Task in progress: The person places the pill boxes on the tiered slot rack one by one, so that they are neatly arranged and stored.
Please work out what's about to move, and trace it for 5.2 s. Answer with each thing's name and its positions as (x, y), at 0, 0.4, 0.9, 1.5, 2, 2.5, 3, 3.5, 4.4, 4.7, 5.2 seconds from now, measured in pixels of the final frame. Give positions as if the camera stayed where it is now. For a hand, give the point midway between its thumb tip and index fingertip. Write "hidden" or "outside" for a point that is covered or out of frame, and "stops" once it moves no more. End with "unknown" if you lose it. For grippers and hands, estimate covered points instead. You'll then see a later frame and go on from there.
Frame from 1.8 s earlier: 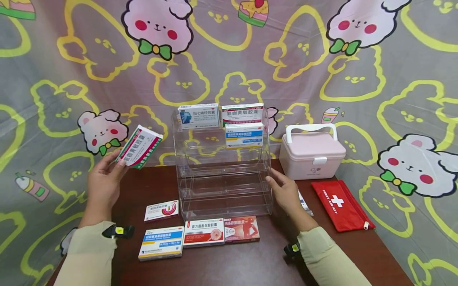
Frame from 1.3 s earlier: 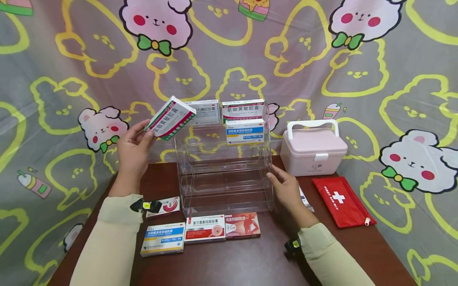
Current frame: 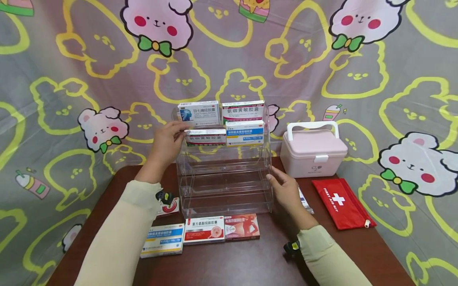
small white pill box with red arcs: (170, 207) (170, 207) (170, 207) (170, 207) (170, 207) (170, 207) (170, 207) (161, 208) (155, 208) (154, 209) (150, 208)
left hand: (188, 129) (188, 130) (188, 131) (188, 132) (182, 132) (158, 171) (150, 202) (152, 209) (146, 209) (142, 206) (136, 207)

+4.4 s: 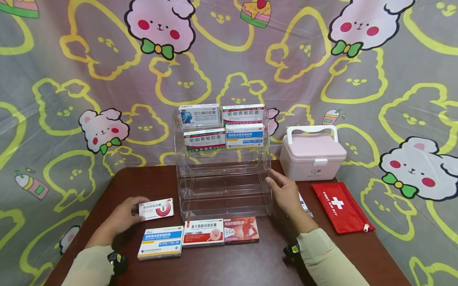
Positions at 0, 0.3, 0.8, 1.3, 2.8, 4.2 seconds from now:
small white pill box with red arcs: (156, 209) (155, 209) (151, 209) (142, 188) (234, 152) (246, 164)
left hand: (145, 211) (141, 208) (135, 208) (123, 193) (220, 148) (233, 160)

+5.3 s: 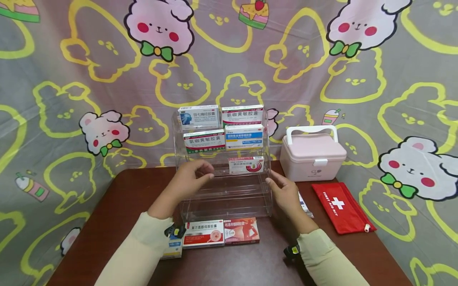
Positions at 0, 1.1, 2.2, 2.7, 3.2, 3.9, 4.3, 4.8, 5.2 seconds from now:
white, blue and yellow pill box: (173, 249) (161, 244) (156, 245) (154, 242) (154, 240) (158, 198) (178, 162) (203, 152) (208, 157)
left hand: (213, 174) (156, 243) (146, 244) (142, 237) (138, 235) (138, 195) (158, 164) (187, 151) (193, 153)

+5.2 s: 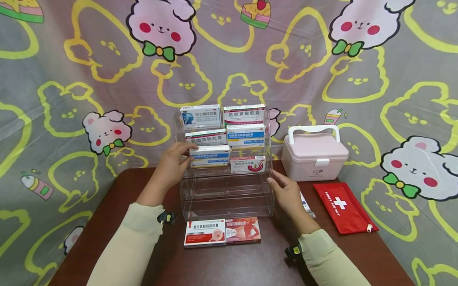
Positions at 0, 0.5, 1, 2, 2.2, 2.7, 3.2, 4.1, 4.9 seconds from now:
left hand: (195, 152) (197, 154) (197, 154) (194, 157) (192, 156) (194, 182) (190, 226) (189, 234) (189, 239)

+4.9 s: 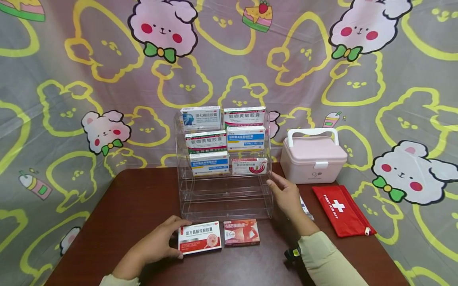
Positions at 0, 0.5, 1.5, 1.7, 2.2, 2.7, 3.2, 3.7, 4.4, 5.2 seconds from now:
white pill box with red band: (200, 238) (197, 240) (208, 203) (212, 188) (233, 176) (240, 181) (246, 184) stops
left hand: (188, 241) (185, 237) (189, 203) (194, 189) (217, 175) (226, 180) (232, 181) (233, 183) (231, 183) (229, 232)

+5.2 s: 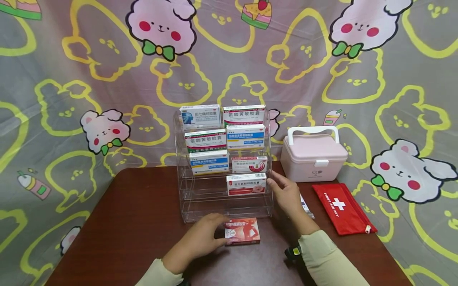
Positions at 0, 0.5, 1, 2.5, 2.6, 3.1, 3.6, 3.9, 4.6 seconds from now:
coral-red pill box: (242, 231) (242, 231) (244, 233) (227, 233) (227, 233) (225, 234) (210, 206) (196, 177) (201, 177)
left hand: (229, 230) (227, 235) (228, 235) (216, 230) (216, 228) (213, 226) (196, 204) (181, 180) (188, 178)

